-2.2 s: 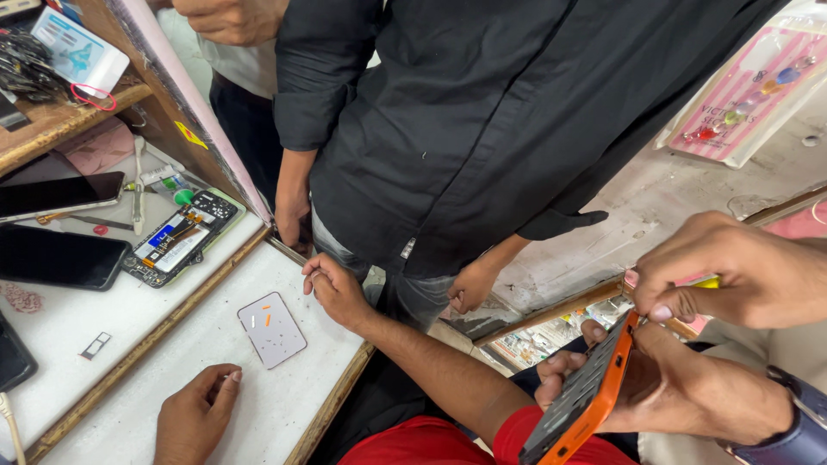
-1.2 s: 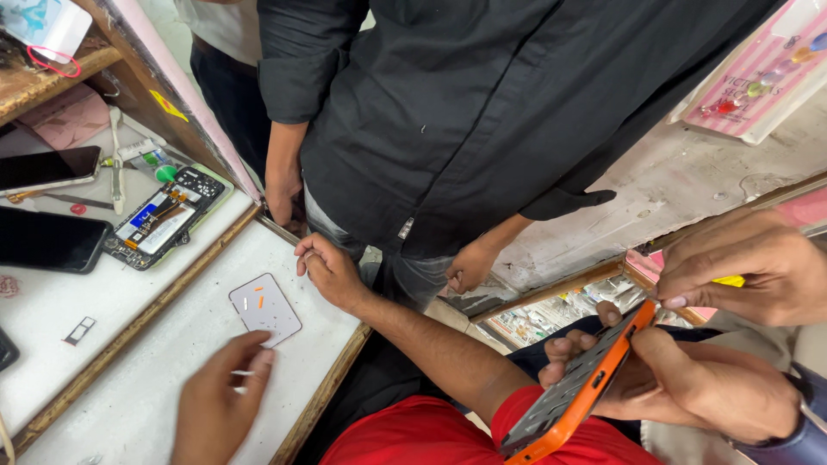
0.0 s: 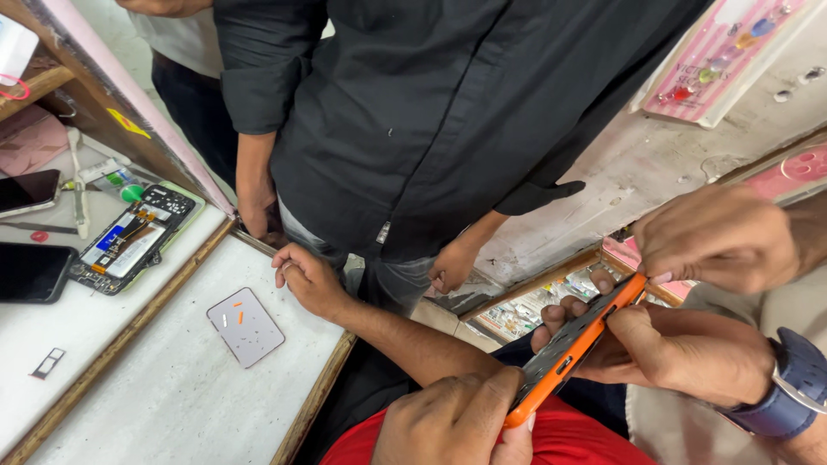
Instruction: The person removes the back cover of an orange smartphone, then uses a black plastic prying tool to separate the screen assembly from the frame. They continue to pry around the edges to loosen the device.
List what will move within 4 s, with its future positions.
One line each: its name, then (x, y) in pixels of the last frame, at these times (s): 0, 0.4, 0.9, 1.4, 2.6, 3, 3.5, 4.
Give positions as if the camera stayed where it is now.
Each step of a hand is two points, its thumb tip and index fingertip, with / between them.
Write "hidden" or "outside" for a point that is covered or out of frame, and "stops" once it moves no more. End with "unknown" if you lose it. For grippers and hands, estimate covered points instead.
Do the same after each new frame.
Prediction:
orange smartphone: (574, 351) (573, 350) (549, 333) (468, 280) (185, 361) (180, 408) (185, 397) (186, 395)
thin black sheet: hidden hidden hidden (486, 301) (223, 355) (206, 409) (211, 398) (214, 397)
left hand: (517, 404)/(506, 373) (510, 397)/(500, 381) (479, 379)/(463, 386) (405, 317)/(379, 302) (160, 380)/(141, 369) (153, 448)/(134, 437) (165, 436)/(153, 423) (165, 437)/(156, 422)
right hand: (598, 308)/(551, 318) (601, 293)/(561, 306) (618, 240)/(607, 224) (569, 240)/(566, 229) (236, 371)/(254, 321) (256, 331)/(235, 338) (253, 331)/(221, 362) (254, 342)/(222, 366)

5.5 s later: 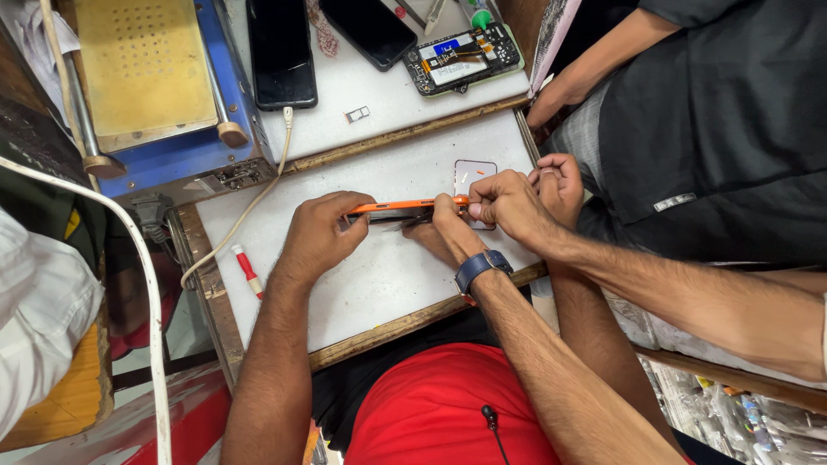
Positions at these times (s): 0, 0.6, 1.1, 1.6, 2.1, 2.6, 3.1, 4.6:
right hand: (466, 212)/(469, 217) (498, 192)/(499, 186) (548, 168)/(544, 161) (548, 169)/(543, 161) (487, 175)/(485, 175) (459, 219)/(430, 196) (543, 169)/(546, 161) (535, 168)/(539, 162)

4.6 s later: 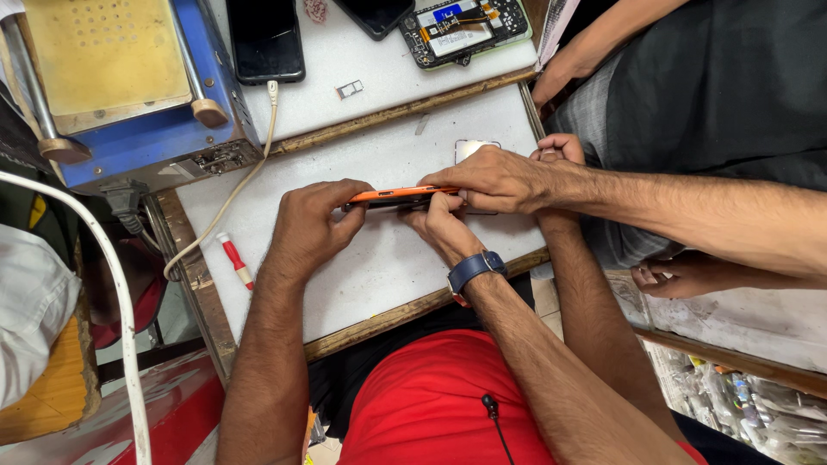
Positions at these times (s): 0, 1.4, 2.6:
orange smartphone: (402, 196) (359, 196) (359, 196)
left hand: (367, 207)/(369, 187) (336, 231)/(309, 197) (336, 232)/(304, 191)
right hand: (539, 146)/(543, 139) (517, 209)/(510, 198) (402, 166)/(395, 174)

